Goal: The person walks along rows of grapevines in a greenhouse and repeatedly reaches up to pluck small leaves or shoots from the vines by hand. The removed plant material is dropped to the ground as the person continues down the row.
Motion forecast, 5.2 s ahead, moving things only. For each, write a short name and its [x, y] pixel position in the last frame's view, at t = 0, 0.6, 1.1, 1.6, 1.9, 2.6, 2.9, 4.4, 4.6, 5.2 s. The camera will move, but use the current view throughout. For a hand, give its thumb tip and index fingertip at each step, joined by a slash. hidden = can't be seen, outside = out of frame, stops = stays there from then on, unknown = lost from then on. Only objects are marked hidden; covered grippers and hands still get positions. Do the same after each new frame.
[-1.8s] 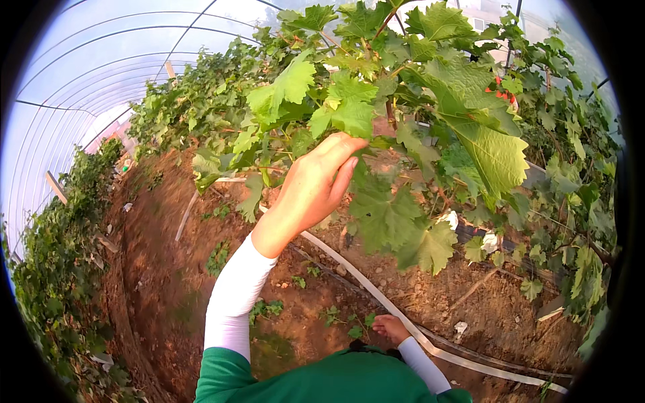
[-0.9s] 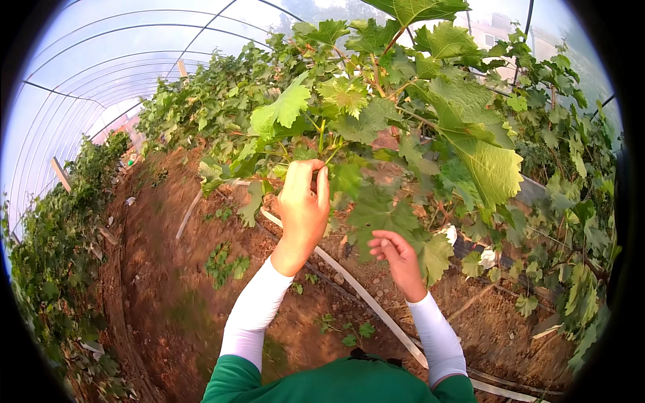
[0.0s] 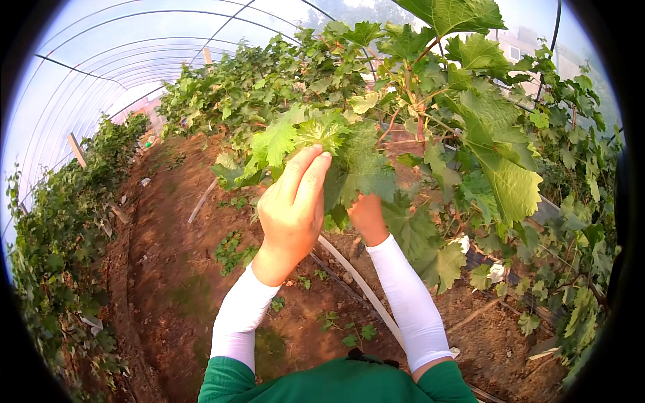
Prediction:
leafy grapevine shoot: [317, 149] [311, 160] [317, 167] [356, 130] stops
left hand: [313, 174]/[323, 157] [300, 187]/[297, 173] [295, 191]/[281, 184] [321, 285]/[321, 266] [341, 295]/[349, 285] [359, 323]/[365, 319] [365, 333]/[373, 321] [385, 357]/[392, 352] [385, 361]/[394, 357] [384, 362]/[393, 358]
right hand: [341, 203]/[340, 192] [351, 189]/[345, 187] [340, 204]/[339, 197] [360, 199]/[366, 177] [373, 255]/[363, 247] [446, 336]/[440, 330] [462, 345]/[457, 338] unknown

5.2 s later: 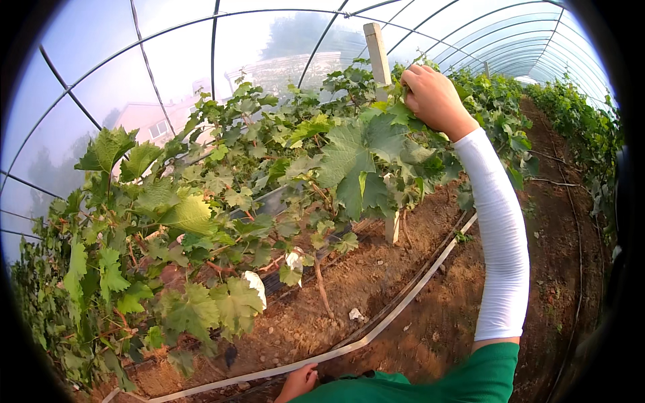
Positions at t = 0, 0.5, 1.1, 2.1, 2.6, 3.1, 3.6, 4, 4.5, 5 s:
left hand: [317, 371]/[316, 363] [324, 371]/[323, 364] [303, 386]/[299, 381] outside outside outside unknown

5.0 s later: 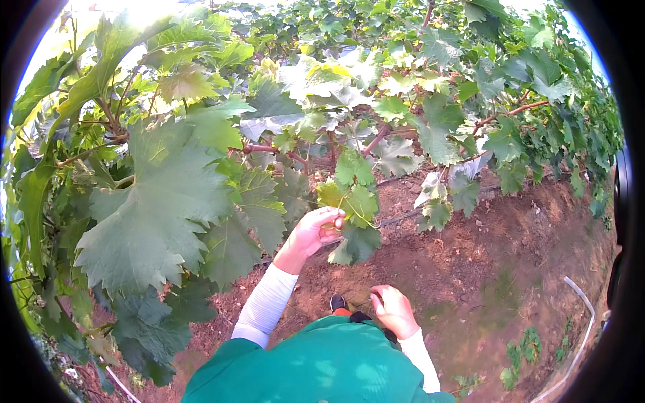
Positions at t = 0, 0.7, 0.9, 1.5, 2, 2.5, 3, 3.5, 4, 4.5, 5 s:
thin green vine tendril: [351, 209] [359, 225] [369, 248] hidden hidden hidden hidden hidden hidden hidden hidden
yellow-green shoot tip: hidden hidden hidden hidden [303, 98] [286, 116] [293, 119] [391, 231] hidden hidden hidden
left hand: [334, 212]/[341, 213] [348, 212]/[357, 214] [357, 214]/[361, 218] [303, 100]/[294, 97] [302, 96]/[295, 95] [279, 121]/[271, 110] [282, 118]/[277, 120] [386, 236]/[393, 227] [335, 303]/[330, 302] [307, 319]/[303, 325] [364, 295]/[363, 300]
right hand: [375, 297]/[375, 292] [379, 307]/[379, 302] [379, 306]/[380, 301] [387, 307]/[390, 301] [380, 302]/[382, 296] [377, 304]/[378, 300] [380, 311]/[382, 307] [385, 319]/[387, 313] [385, 330]/[387, 323] [383, 335]/[387, 330] [397, 334]/[402, 332]

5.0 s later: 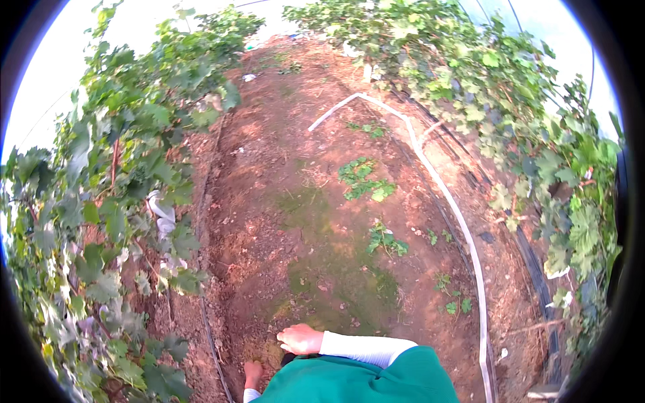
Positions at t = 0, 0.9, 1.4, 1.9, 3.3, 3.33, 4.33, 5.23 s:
yellow-green shoot tip: hidden [326, 345] [319, 350] [328, 351] [296, 333] [293, 334] hidden hidden
left hand: [257, 361]/[263, 362] [327, 344]/[325, 346] [319, 349]/[324, 350] [330, 352]/[331, 352] [292, 338]/[292, 334] [288, 338]/[288, 334] [247, 368]/[250, 368] [253, 370]/[253, 367]
right hand: [282, 347]/[283, 341] [326, 349]/[329, 348] [319, 356]/[319, 354] [329, 358]/[329, 356] [304, 335]/[305, 334] [302, 335]/[304, 334] [293, 348]/[297, 344] [296, 347]/[297, 345]

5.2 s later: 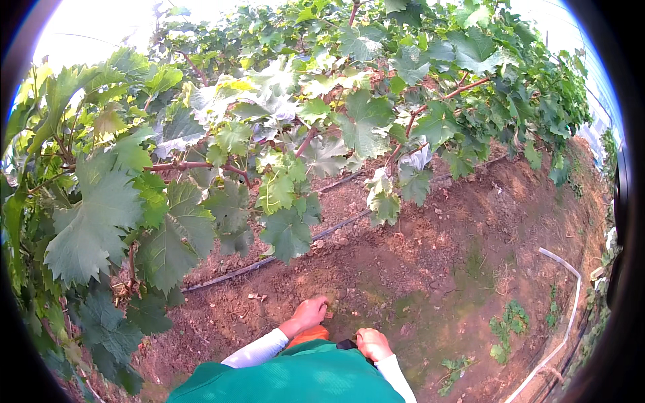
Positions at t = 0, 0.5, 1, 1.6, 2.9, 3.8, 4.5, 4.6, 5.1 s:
left hand: [325, 307]/[327, 305] [330, 309]/[324, 310] [374, 307]/[372, 293] outside [243, 150]/[226, 140] [217, 156]/[216, 150] [283, 163]/[280, 162] [300, 173]/[297, 171] [411, 259]/[411, 257]
right hand: [358, 338]/[359, 338] [357, 337]/[359, 337] [359, 338]/[364, 326] [395, 383]/[401, 373] [359, 334]/[364, 324] [360, 323]/[364, 314] [368, 326]/[369, 327] [374, 331]/[377, 330] [398, 355]/[400, 353]

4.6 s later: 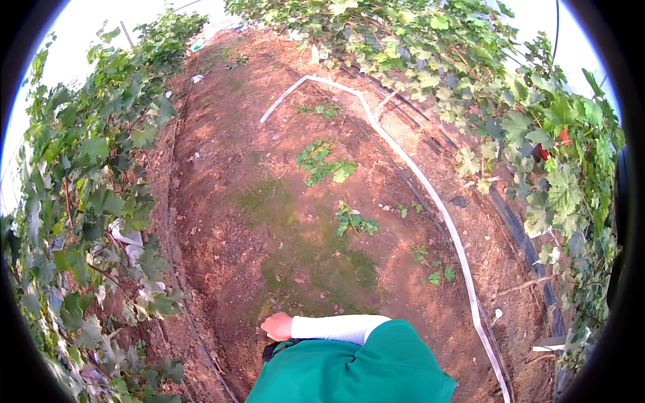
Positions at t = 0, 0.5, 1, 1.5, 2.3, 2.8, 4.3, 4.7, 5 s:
small green grape leaf: hidden [158, 324] [294, 257] hidden hidden hidden [349, 271] stops
left hand: [126, 379]/[126, 381] [183, 314]/[183, 311] [292, 241]/[294, 243] [328, 257]/[323, 262] [355, 279]/[345, 277] [352, 280]/[341, 275] [345, 283]/[330, 270] [342, 288]/[326, 277] [343, 289]/[326, 280]
right hand: [270, 336]/[271, 331] [297, 312]/[297, 309] [338, 267]/[339, 266] [369, 268]/[371, 268] [407, 306]/[414, 308] [406, 299]/[410, 303] [402, 299]/[410, 302] [399, 302]/[407, 305] [392, 309]/[401, 309]

